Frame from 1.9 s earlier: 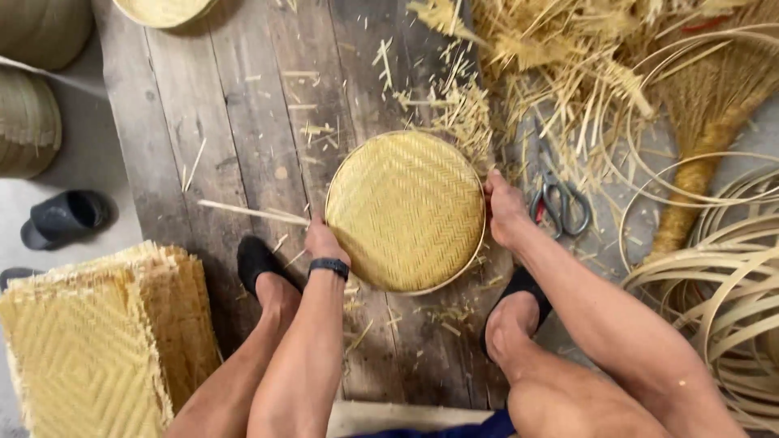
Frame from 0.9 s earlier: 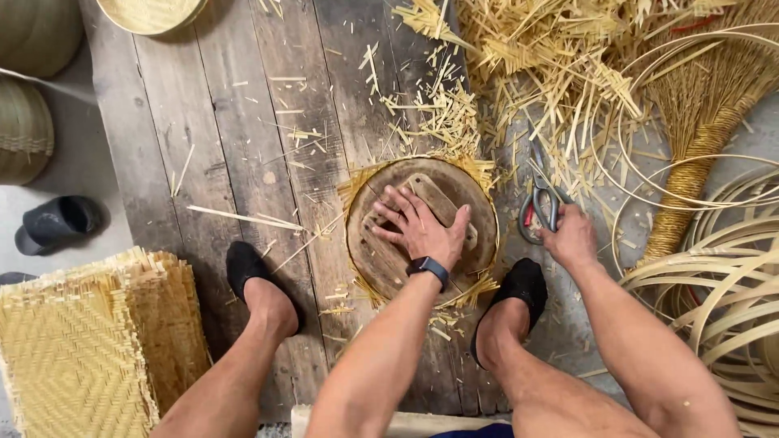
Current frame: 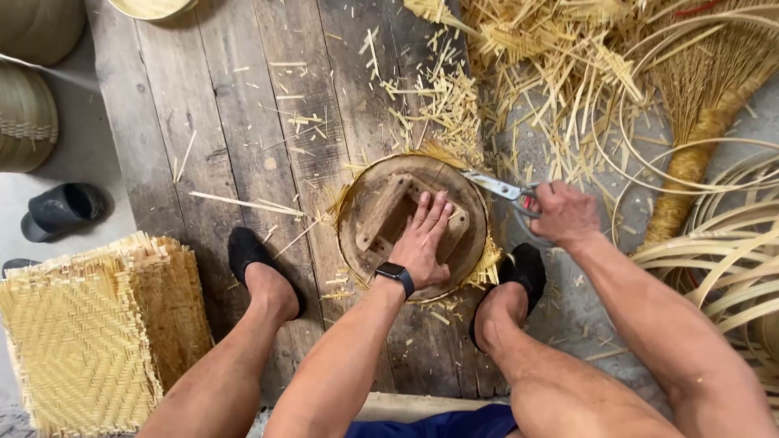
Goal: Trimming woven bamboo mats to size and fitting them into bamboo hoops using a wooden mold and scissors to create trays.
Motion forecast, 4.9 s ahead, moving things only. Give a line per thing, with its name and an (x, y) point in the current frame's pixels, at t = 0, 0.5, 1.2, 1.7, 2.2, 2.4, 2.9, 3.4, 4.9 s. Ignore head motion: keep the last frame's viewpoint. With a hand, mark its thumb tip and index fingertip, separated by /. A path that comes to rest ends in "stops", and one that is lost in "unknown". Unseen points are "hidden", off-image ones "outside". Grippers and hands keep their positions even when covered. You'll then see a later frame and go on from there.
gray-handled scissors: (511, 195) (512, 186) (482, 179) (482, 171) (480, 170) (504, 179) (508, 175) (486, 179) (466, 174)
left hand: (445, 270)/(446, 202) (433, 276)/(458, 225) (453, 244)/(416, 210) (449, 270)/(434, 217) (427, 279)/(434, 227) (413, 286)/(434, 236) (422, 273)/(422, 225) (442, 262)/(426, 200) (442, 245)/(403, 208)
right hand: (534, 201)/(545, 201) (535, 193)/(543, 187) (497, 204)/(515, 176) (501, 190)/(516, 168) (493, 187)/(515, 169) (528, 198)/(536, 187) (526, 189)/(540, 188) (518, 194)/(529, 193) (494, 191)/(501, 176)

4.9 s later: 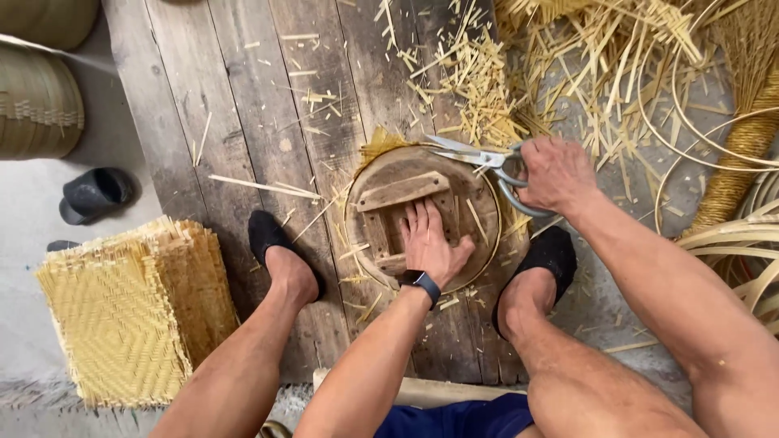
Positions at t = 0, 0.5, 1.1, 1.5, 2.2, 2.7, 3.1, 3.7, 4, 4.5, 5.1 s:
round woven bamboo tray: (422, 219) (430, 221) (430, 225) (430, 223) (429, 227) (440, 235) (435, 234) (432, 232) (437, 233) (440, 211) (425, 207)
round wooden mold: (421, 219) (429, 221) (429, 223) (428, 223) (428, 227) (437, 236) (437, 236) (431, 232) (433, 236) (435, 214) (422, 210)
gray-handled scissors: (493, 159) (504, 163) (509, 165) (495, 158) (513, 159) (589, 148) stops
left hand: (467, 236)/(425, 196) (462, 261)/(441, 205) (448, 273)/(446, 216) (432, 275)/(448, 222) (410, 278)/(444, 245) (445, 160)/(441, 153) (455, 157)/(437, 155) (364, 203)/(361, 203) (366, 254)/(366, 256) (412, 286)/(402, 284) (401, 268)/(381, 265)
right hand: (525, 177)/(534, 160) (536, 178)/(543, 164) (546, 172)/(557, 169) (531, 168)/(537, 152) (541, 180)/(557, 176) (514, 210)/(523, 210) (500, 222)/(510, 224) (501, 233)/(509, 235) (506, 234)/(516, 233) (512, 241)/(521, 231) (493, 208)/(507, 183)

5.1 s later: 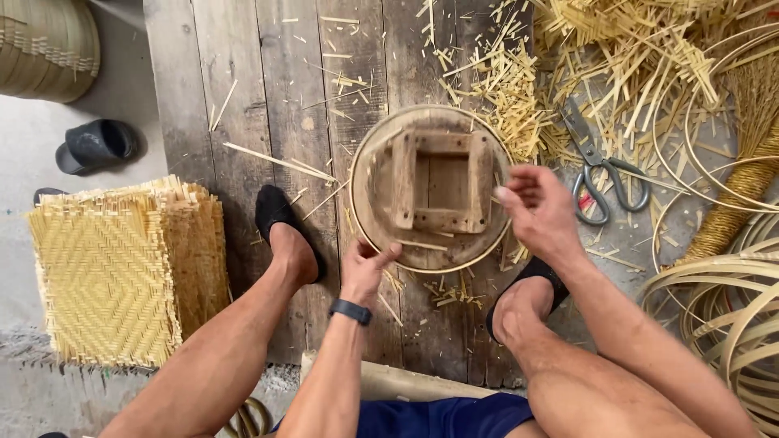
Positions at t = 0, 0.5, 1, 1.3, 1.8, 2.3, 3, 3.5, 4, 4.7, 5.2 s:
round woven bamboo tray: (432, 189) (420, 160) (392, 44) hidden hidden hidden hidden hidden hidden hidden hidden
round wooden mold: (436, 185) (512, 199) (601, 197) (500, 211) (413, 187) (411, 187) (411, 187) (411, 187) (411, 187) hidden hidden
square woven bamboo mat: (102, 285) (102, 285) (102, 285) (102, 285) (102, 285) (96, 244) (131, 234) (121, 241) (135, 221) (426, 190) (438, 190)
bunch of woven bamboo mats: hidden hidden hidden hidden (110, 284) (97, 248) (127, 239) (102, 244) stops
left hand: (399, 247)/(379, 243) (368, 219)/(360, 201) (372, 146)/(379, 146) (432, 192)/(455, 204) (246, 204)/(178, 192) (151, 232)/(159, 239) (188, 233)/(177, 231) (196, 200)/(100, 182) (206, 218)/(174, 222) (399, 278)/(406, 261) (371, 206)/(357, 212)
right hand: (499, 194)/(514, 174) (542, 189)/(517, 177) (642, 243)/(632, 218) (572, 209)/(531, 189) (499, 206)/(490, 201) (506, 212)/(498, 215) (507, 215)/(501, 220) (519, 191)/(509, 192) (523, 201)/(513, 202) (538, 185)/(513, 183) (510, 202)/(527, 187)

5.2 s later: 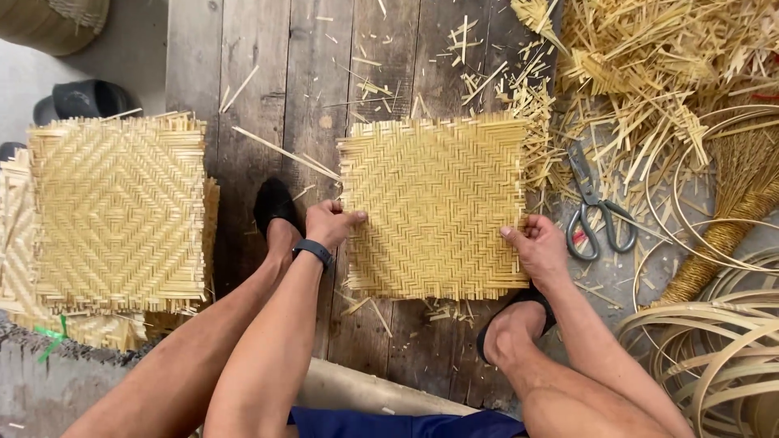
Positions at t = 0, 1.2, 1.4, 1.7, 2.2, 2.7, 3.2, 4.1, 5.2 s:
square woven bamboo mat: (435, 207) (439, 192) (427, 202) (416, 201) (434, 200) stops
bamboo hoop: hidden hidden hidden outside outside (502, 195) (452, 167) (439, 193) (436, 198)
left hand: (364, 212)/(348, 216) (361, 203)/(350, 194) (357, 205)/(344, 199) (355, 206)/(343, 200) (436, 178)/(394, 112) (337, 150)/(378, 153) (321, 152)/(343, 161) (356, 200)/(351, 189) (357, 209)/(353, 200)
right hand: (503, 228)/(518, 217) (436, 244)/(432, 201) (557, 202)/(573, 180) (694, 260)/(710, 254) outside (713, 142)/(692, 105) (589, 178)/(584, 148) (520, 196)/(525, 184) (517, 202)/(523, 196)

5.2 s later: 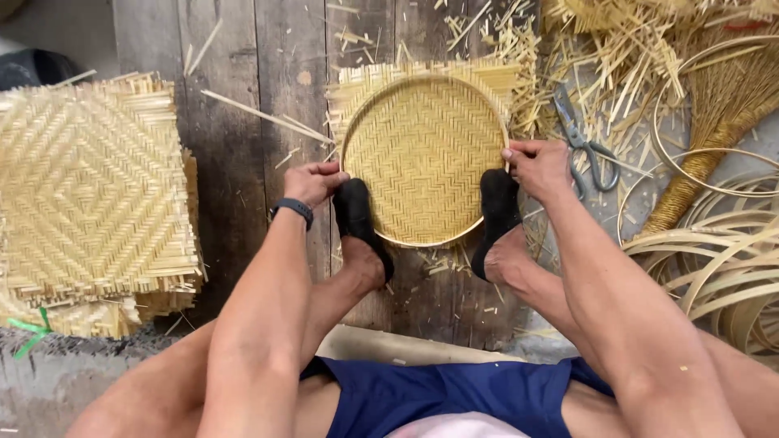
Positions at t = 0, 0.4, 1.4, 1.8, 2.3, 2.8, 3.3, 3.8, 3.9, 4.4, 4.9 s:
round wooden mold: hidden hidden hidden hidden hidden hidden (457, 169) (443, 182) (441, 178) (437, 156) (435, 169)
gray-handled scissors: (577, 140) (577, 140) (577, 140) (577, 140) (577, 140) (577, 140) (577, 140) (577, 140) (556, 148) (561, 188) (531, 159)
square woven bamboo mat: (425, 158) (434, 134) (423, 153) (422, 162) (422, 160) (412, 162) (463, 179) (443, 182) (441, 178) (437, 156) (435, 169)
bamboo hoop: (425, 159) (434, 142) (422, 158) (420, 171) (417, 162) (411, 165) (458, 179) (443, 182) (441, 178) (437, 156) (435, 169)
left hand: (343, 179)/(337, 171) (426, 64)/(425, 48) (408, 77)/(403, 88) (374, 80)/(374, 104) (355, 113)/(342, 104) (316, 147)/(330, 156) (330, 126)/(347, 133) (440, 170)/(387, 139) (469, 179)/(412, 137) (468, 200)/(451, 133) (491, 171)/(435, 139)
right hand: (505, 155)/(509, 149) (395, 233)/(394, 187) (471, 87)/(471, 112) (429, 167)/(432, 146) (433, 198)/(426, 174) (516, 157)/(516, 157) (585, 126)/(541, 129) (552, 183)/(569, 173) (552, 196)/(574, 176) (538, 203)/(556, 194) (542, 175)/(551, 173)

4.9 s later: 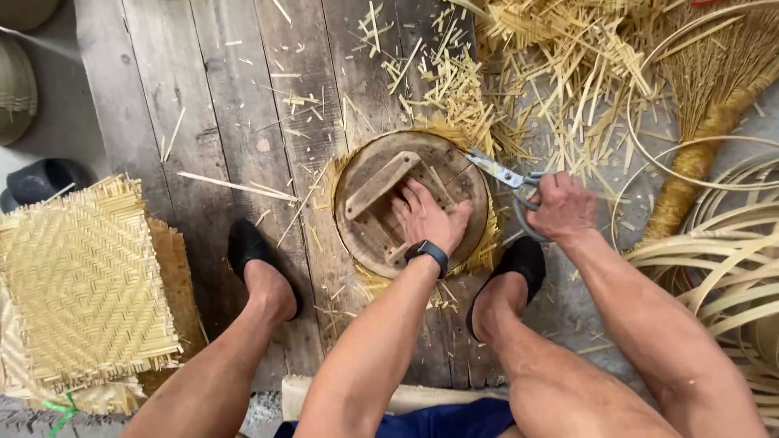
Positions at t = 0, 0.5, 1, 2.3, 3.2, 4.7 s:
gray-handled scissors: (512, 180) (518, 171) (501, 164) (499, 174) (505, 165) (518, 157)
left hand: (468, 200)/(407, 175) (469, 224)/(422, 178) (459, 245)/(433, 182) (465, 210)/(405, 168) (445, 252)/(448, 181) (421, 170)/(364, 164)
right hand: (533, 192)/(545, 187) (524, 188)/(551, 177) (519, 184)/(541, 171) (509, 186)/(536, 169) (519, 188)/(539, 166) (524, 176)/(550, 160)

